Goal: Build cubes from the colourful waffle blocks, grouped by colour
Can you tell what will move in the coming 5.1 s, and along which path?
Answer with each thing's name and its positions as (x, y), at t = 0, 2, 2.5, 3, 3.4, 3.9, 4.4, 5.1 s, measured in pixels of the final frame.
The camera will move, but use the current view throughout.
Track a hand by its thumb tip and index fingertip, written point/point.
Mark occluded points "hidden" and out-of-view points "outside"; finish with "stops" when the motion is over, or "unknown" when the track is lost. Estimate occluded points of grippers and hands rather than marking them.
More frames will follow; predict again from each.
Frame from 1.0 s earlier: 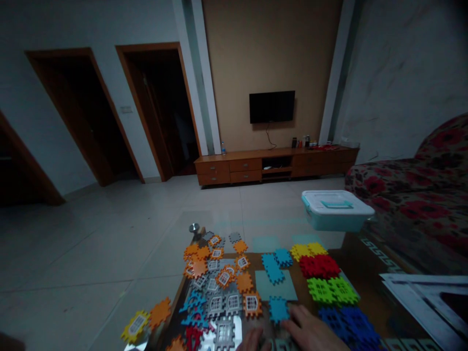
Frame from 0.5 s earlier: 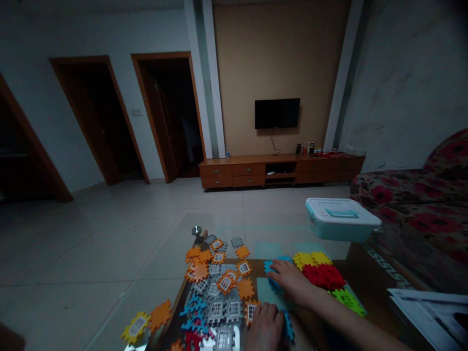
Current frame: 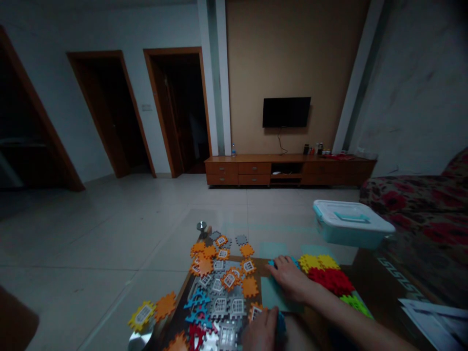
light blue waffle block: (281, 324) (282, 260) stops
plain orange waffle block: (250, 287) (250, 287) (250, 287) (246, 285) (260, 286) (292, 286) (302, 288) (302, 288)
orange window block: (248, 266) (248, 266) (248, 266) (248, 266) (250, 266) (264, 279) (248, 280) (248, 280)
bunch of orange waffle blocks: (203, 265) (203, 265) (203, 265) (203, 265) (203, 265) (203, 265) (203, 265) (214, 250)
left hand: (265, 329)/(275, 310) (273, 271)/(277, 246) (234, 269)/(243, 261) (225, 276)/(235, 267) (244, 272)/(248, 261) (257, 287)/(268, 280) (228, 262)/(238, 256) (214, 256)/(219, 241)

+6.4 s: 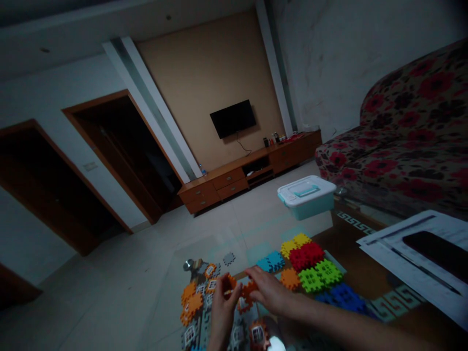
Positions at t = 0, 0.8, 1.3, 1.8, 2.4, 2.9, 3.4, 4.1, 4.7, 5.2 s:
bunch of orange waffle blocks: (230, 285) (274, 283) (279, 285) (280, 285) (280, 284) (277, 287) (281, 283) (281, 283) hidden hidden
plain orange waffle block: hidden (194, 303) (194, 303) (194, 303) (194, 303) (194, 303) (194, 303) (235, 298) (281, 282) (286, 280)
plain orange waffle block: hidden (189, 291) (189, 291) (189, 291) (189, 291) (189, 291) (188, 298) (188, 307) (272, 284) (273, 286)
left hand: (238, 282)/(229, 276) (271, 310)/(263, 279) (272, 304)/(268, 284) (272, 304)/(272, 283) (276, 294)/(275, 281) (270, 299)/(271, 280) (189, 304)/(199, 285) (194, 315)/(192, 303) (279, 300)/(270, 278) (187, 323)/(197, 298)
right hand: (256, 296)/(245, 279) (279, 269)/(270, 267) (285, 276)/(280, 276) (290, 284)/(281, 277) (291, 288)/(276, 277) (286, 283)/(275, 279) (218, 318)/(210, 305) (239, 308)/(232, 294) (290, 278)/(278, 275) (255, 303)/(246, 298)

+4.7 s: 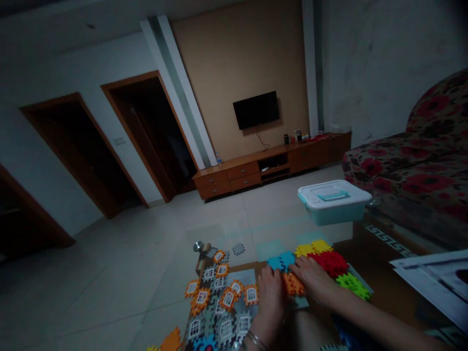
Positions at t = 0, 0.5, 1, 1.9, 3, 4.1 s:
orange window block: (228, 298) (228, 298) (228, 298) (228, 298) (228, 298) (299, 324)
left hand: (289, 300)/(280, 276) (194, 298)/(204, 278) (179, 320)/(186, 303) (175, 319)/(176, 312) (246, 306)/(246, 288) (301, 347)/(296, 322)
right hand: (304, 282)/(291, 275) (263, 297)/(255, 290) (200, 313)/(199, 302) (213, 314)/(204, 297) (285, 303)/(275, 299) (321, 324)/(304, 305)

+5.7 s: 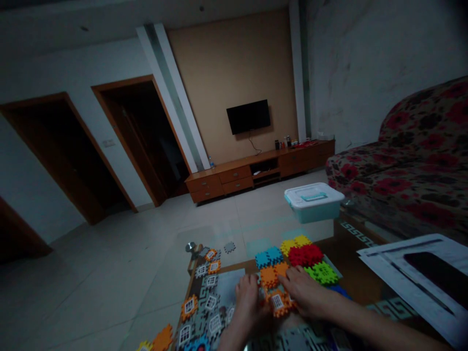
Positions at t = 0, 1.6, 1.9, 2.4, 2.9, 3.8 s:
orange window block: (189, 307) (195, 304) (242, 298) hidden hidden hidden
left hand: (265, 306)/(260, 284) (195, 308)/(196, 293) (238, 313)/(240, 284) (279, 316)/(278, 290) (207, 288)/(212, 274) outside

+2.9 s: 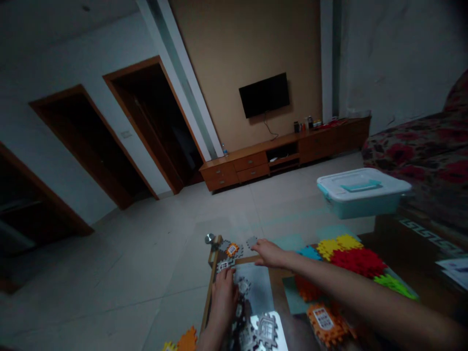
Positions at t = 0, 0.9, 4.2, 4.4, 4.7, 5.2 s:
plain orange waffle block: (188, 340) (188, 340) (200, 314) (245, 298) (313, 281) (309, 284)
left hand: (232, 288)/(236, 271) outside (201, 326)/(201, 303) (245, 311)/(243, 289) (321, 302)/(311, 274) (223, 327)/(234, 304)
right hand: (256, 264)/(252, 251) (275, 290)/(252, 273) (335, 274)/(315, 264) (333, 274)/(315, 263) (340, 280)/(321, 267) (272, 308)/(256, 307)

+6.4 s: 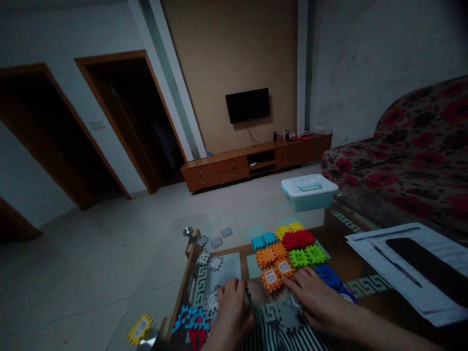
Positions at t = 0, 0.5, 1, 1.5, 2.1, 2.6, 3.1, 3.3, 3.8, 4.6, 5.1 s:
grey window block: (295, 301) (287, 306) (280, 311) (316, 299) (304, 298) (296, 297) (296, 297) (296, 297) hidden hidden hidden
grey window block: (216, 263) (216, 263) (216, 263) (216, 263) (216, 263) (216, 263) (213, 268) (210, 265) (233, 279) (277, 305) (277, 305)
grey window block: hidden (230, 290) (230, 290) (230, 290) (230, 290) (225, 289) (221, 289) (223, 279) (296, 291) (293, 297) (293, 297)
grey window block: (214, 301) (214, 301) (214, 301) (214, 301) (214, 301) (214, 301) (214, 301) (214, 301) (214, 301) (215, 298) (212, 290)
left hand: (245, 315)/(249, 291) (244, 350)/(246, 318) unknown
right hand: (314, 312)/(281, 284) (285, 327)/(267, 307) (294, 335)/(268, 291) (328, 314)/(304, 278) (305, 305)/(292, 306) (264, 301)/(249, 295) (224, 300)/(222, 282) (225, 274)/(226, 276) (304, 288)/(290, 278) (250, 326)/(234, 313) (237, 345)/(226, 321)

